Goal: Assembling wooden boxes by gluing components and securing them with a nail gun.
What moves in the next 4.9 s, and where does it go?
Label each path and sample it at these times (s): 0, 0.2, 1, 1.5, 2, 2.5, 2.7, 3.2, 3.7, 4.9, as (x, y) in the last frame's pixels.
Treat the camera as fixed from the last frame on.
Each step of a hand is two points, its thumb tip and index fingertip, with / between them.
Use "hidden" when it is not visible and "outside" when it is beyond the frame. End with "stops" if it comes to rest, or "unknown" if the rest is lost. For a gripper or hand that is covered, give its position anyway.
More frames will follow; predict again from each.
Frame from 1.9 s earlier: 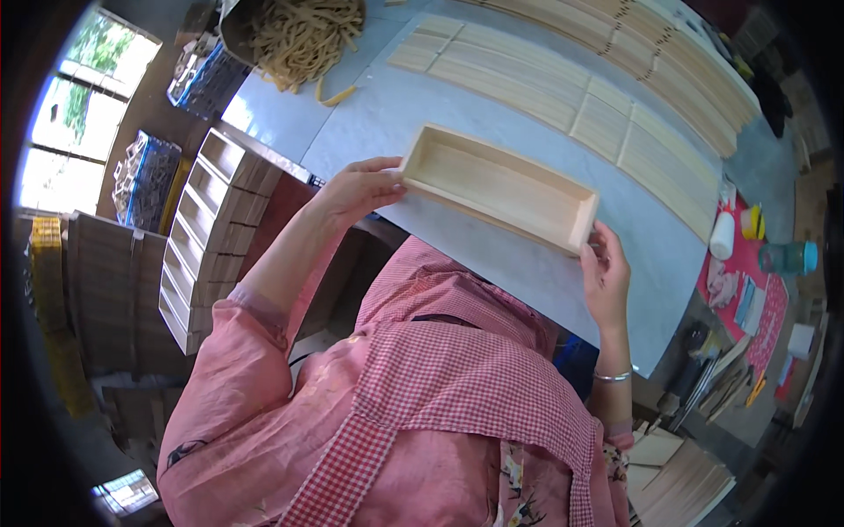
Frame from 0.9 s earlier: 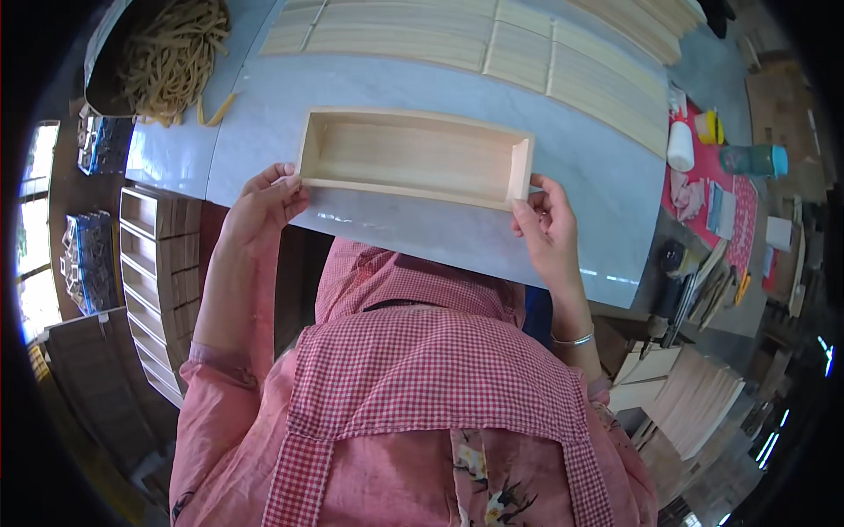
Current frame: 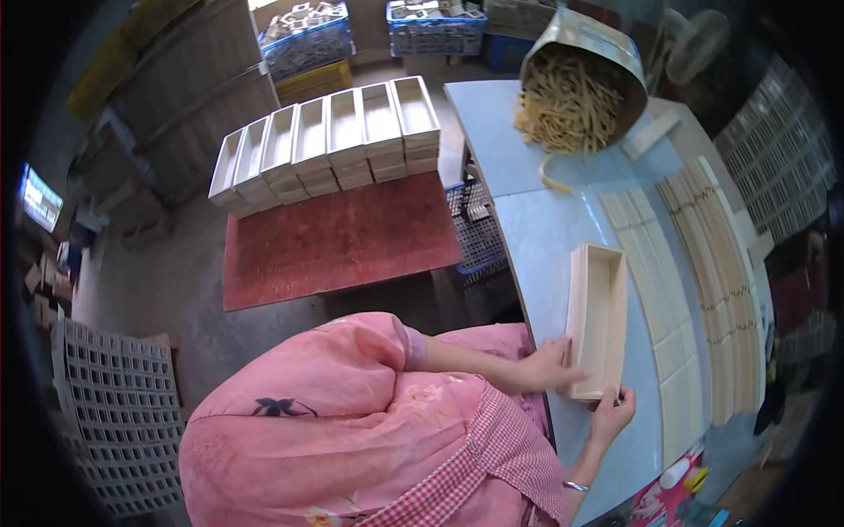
finished wooden box: (597, 320) (586, 263) (422, 90) (411, 94) stops
grooved wooden strip that folds into a box frame: (651, 323) (651, 323) (651, 323) (651, 323) (651, 323) (631, 323) (630, 315) (627, 308) (639, 334) (604, 343)
tan rubber band: (549, 177) (549, 177) (549, 177) (549, 177) (549, 177) (549, 177) (541, 158) hidden hidden hidden
left hand: (581, 364)/(568, 335) (565, 330)/(556, 292) (407, 122)/(407, 120) (398, 123)/(394, 122) (386, 116)/(384, 108) (500, 160)/(511, 145) (538, 182)/(549, 177) (563, 107)/(568, 97) (599, 208)/(600, 209) (597, 286)/(604, 276)
right hand: (614, 390)/(619, 386) (598, 349)/(602, 341) (524, 312)/(542, 289) (522, 313)/(540, 289) (586, 353)/(616, 341) (652, 437)/(669, 421) (651, 438)/(664, 421) (648, 441)/(661, 426) (647, 465)/(650, 466) (591, 371)/(603, 373)

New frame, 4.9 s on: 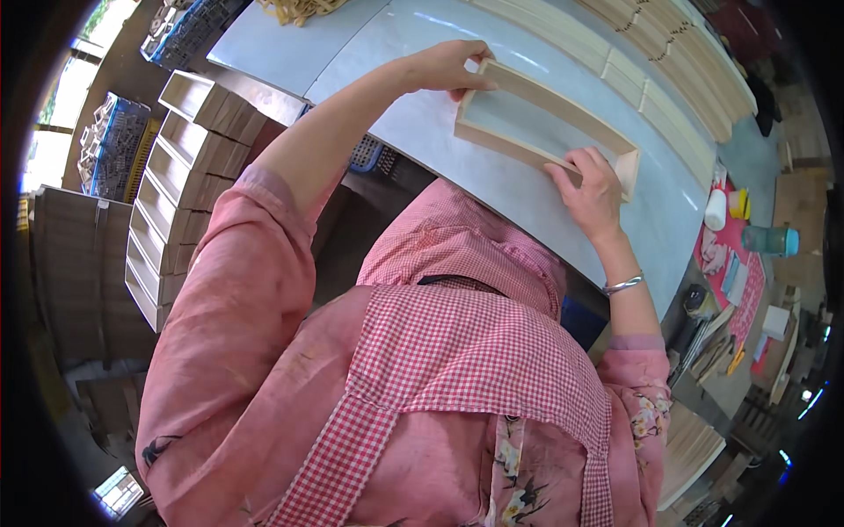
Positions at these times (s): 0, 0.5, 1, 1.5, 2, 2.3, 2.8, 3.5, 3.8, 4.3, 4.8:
grooved wooden strip that folds into a box frame: (547, 130) (551, 132) (556, 133) (559, 138) (557, 161) (528, 161) (548, 157) (580, 185) (576, 177) (571, 177) (568, 178)
tan rubber band: hidden hidden hidden hidden outside outside outside (548, 82) (528, 122) (534, 141) (575, 180)
left hand: (484, 84)/(486, 69) (495, 98)/(492, 70) (469, 132)/(501, 75) (480, 137)/(505, 80) (492, 161)/(520, 109) (487, 167)/(522, 114) (488, 167)/(516, 97) (493, 177)/(519, 111) (491, 165)/(512, 106) (483, 165)/(506, 101) (481, 166)/(505, 101)
right hand: (551, 170)/(566, 163) (556, 165)/(573, 163) (523, 152)/(521, 129) (499, 143)/(476, 123) (439, 20)/(435, 12) outside outside (515, 123)/(524, 125) (497, 183)/(511, 178) (496, 204)/(500, 193) (605, 262)/(605, 256)

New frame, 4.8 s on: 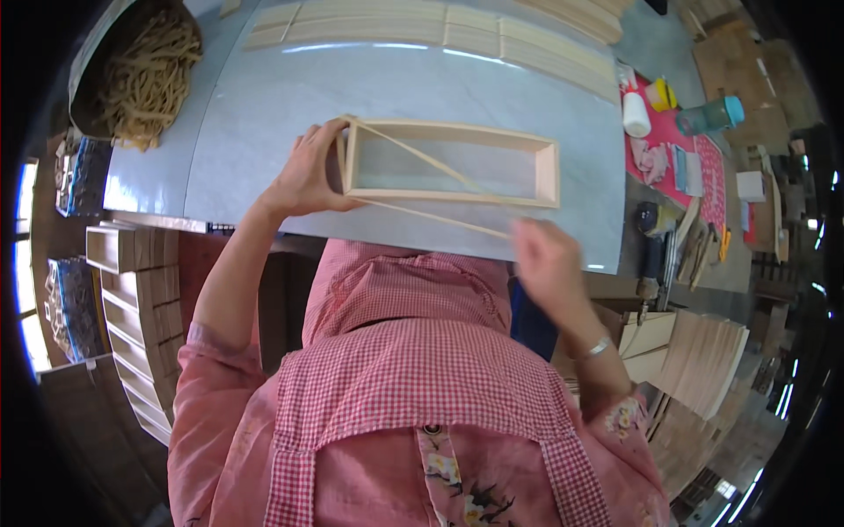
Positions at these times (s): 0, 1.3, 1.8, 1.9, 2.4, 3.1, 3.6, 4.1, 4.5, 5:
grooved wooden strip that folds into a box frame: (452, 163) (459, 155) (460, 159) (454, 159) (451, 158) (466, 139) (457, 117) (435, 137) stops
white glue bottle with red nozzle: (636, 113) (636, 113) (636, 113) (636, 113) (636, 113) (636, 113) (636, 113) (639, 115) (665, 120) (487, 172)
left hand: (355, 198)/(349, 123) (363, 214)/(358, 151) (354, 183)/(356, 181) (348, 184)/(350, 183) (351, 188)/(351, 174) (321, 79)/(348, 115) (321, 96)/(340, 107) (299, 193)/(301, 176) (376, 212)/(381, 184) (488, 157)/(494, 153)
right hand: (520, 236)/(518, 230) (386, 156)/(401, 105) (385, 159)/(399, 112) (381, 160)/(394, 111) (517, 158)/(539, 131) (595, 119)/(581, 145) (583, 121)/(567, 131) (627, 123)/(646, 127) (671, 130)/(671, 136) (606, 135)/(631, 120)

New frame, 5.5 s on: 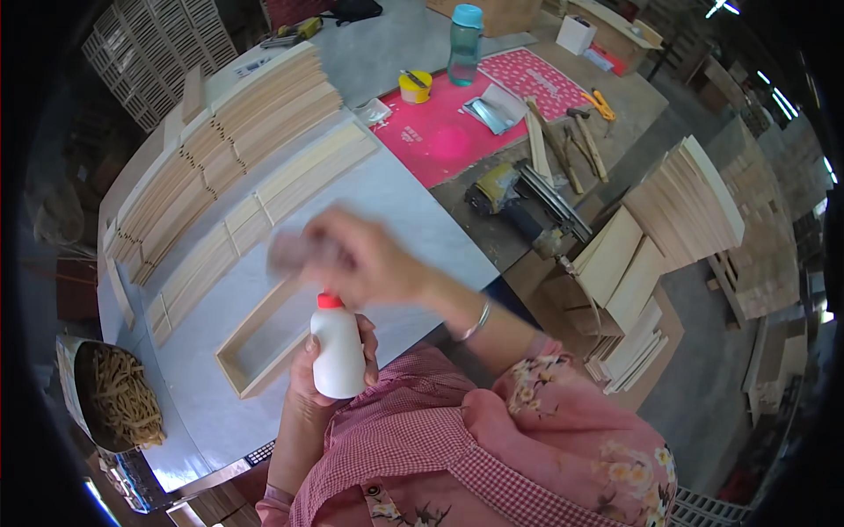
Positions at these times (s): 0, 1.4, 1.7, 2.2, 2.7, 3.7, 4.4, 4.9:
white glue bottle with red nozzle: (338, 350) (247, 320) (247, 364) (245, 368) (229, 347) (279, 283) (348, 233) (378, 265)
pink rag: (301, 253) (409, 164) stops
left hand: (306, 353)/(363, 329) (352, 369)/(317, 345) (351, 365)/(322, 349) (352, 365)/(328, 353) (350, 366)/(327, 355) (347, 369)/(328, 360) stops
right hand: (318, 255)/(317, 227) (271, 319)/(271, 271) (264, 350)/(252, 307) (259, 357)/(248, 319) (240, 338)/(237, 301) (290, 269)/(300, 235) (359, 220)/(374, 189) (390, 248)/(403, 215)

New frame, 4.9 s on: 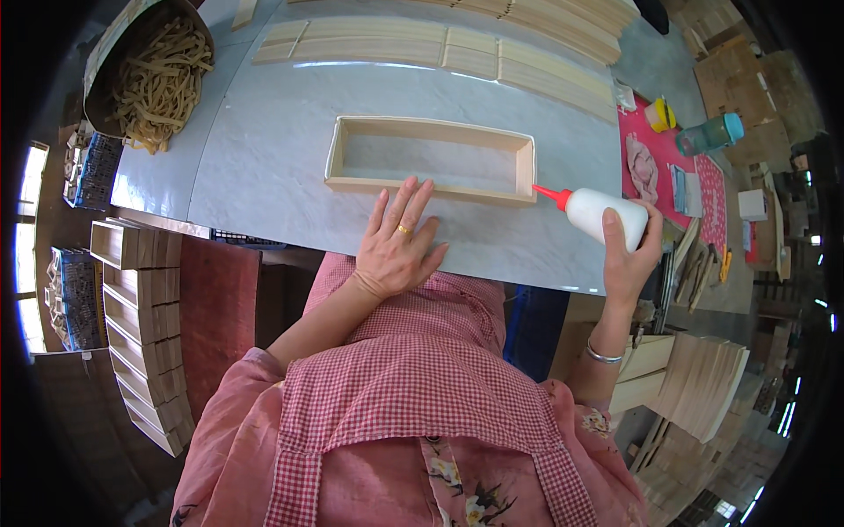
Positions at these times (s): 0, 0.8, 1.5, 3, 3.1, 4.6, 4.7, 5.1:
white glue bottle with red nozzle: (604, 217) (414, 187) (545, 217) (617, 120) (622, 124) (641, 139) stops
thin flat wooden panel: hidden hidden hidden hidden hidden (705, 352) (672, 225) (445, 151)
left hand: (442, 244)/(431, 227) (452, 254)/(445, 224) (447, 251)/(444, 222) (425, 276)/(432, 245) (422, 268)/(428, 236) (431, 253)/(434, 219) (440, 259)/(444, 220) (352, 152)/(366, 151)
right hand: (607, 212)/(631, 202) (410, 184)/(442, 157) (551, 211)/(576, 198) (614, 129)/(630, 137) (623, 129)/(636, 136) (659, 382)/(662, 371) (657, 319)/(658, 306) (542, 202)/(543, 165)

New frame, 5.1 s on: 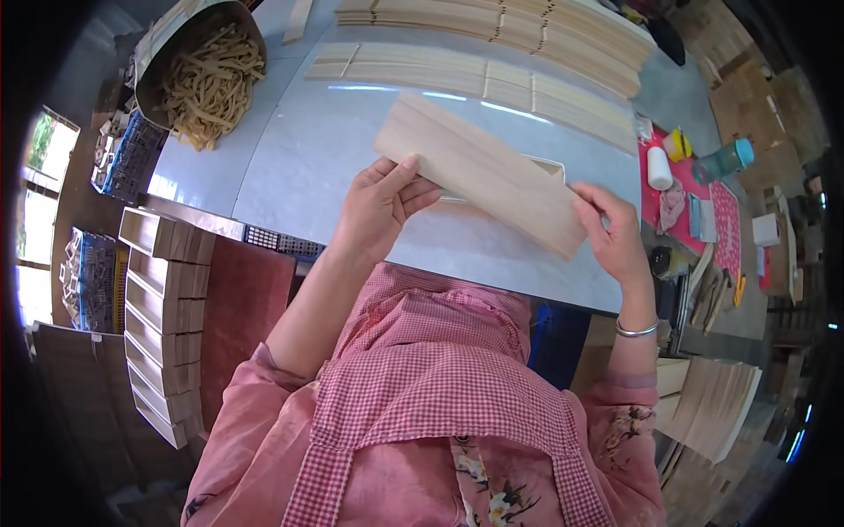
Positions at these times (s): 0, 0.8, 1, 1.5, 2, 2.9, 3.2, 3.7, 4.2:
thin flat wooden panel: (483, 174) (474, 172) (476, 177) (474, 181) (472, 182) (472, 184) (469, 190) (466, 201) (466, 201)
left hand: (408, 163)/(419, 165) (381, 203)/(375, 187) (380, 198)/(377, 189) (379, 196)/(375, 190) (378, 196)/(373, 190) (365, 199)/(364, 195) (350, 194)/(349, 190) (304, 213)/(301, 195) (280, 196)/(277, 179)
right hand: (570, 219)/(572, 186) (556, 210)/(548, 159) (551, 212)/(543, 164) (540, 218)/(536, 174) (536, 221)/(537, 178) (556, 229)/(559, 233) (550, 239)/(555, 243) (698, 279)/(696, 281) (698, 313)/(697, 315)

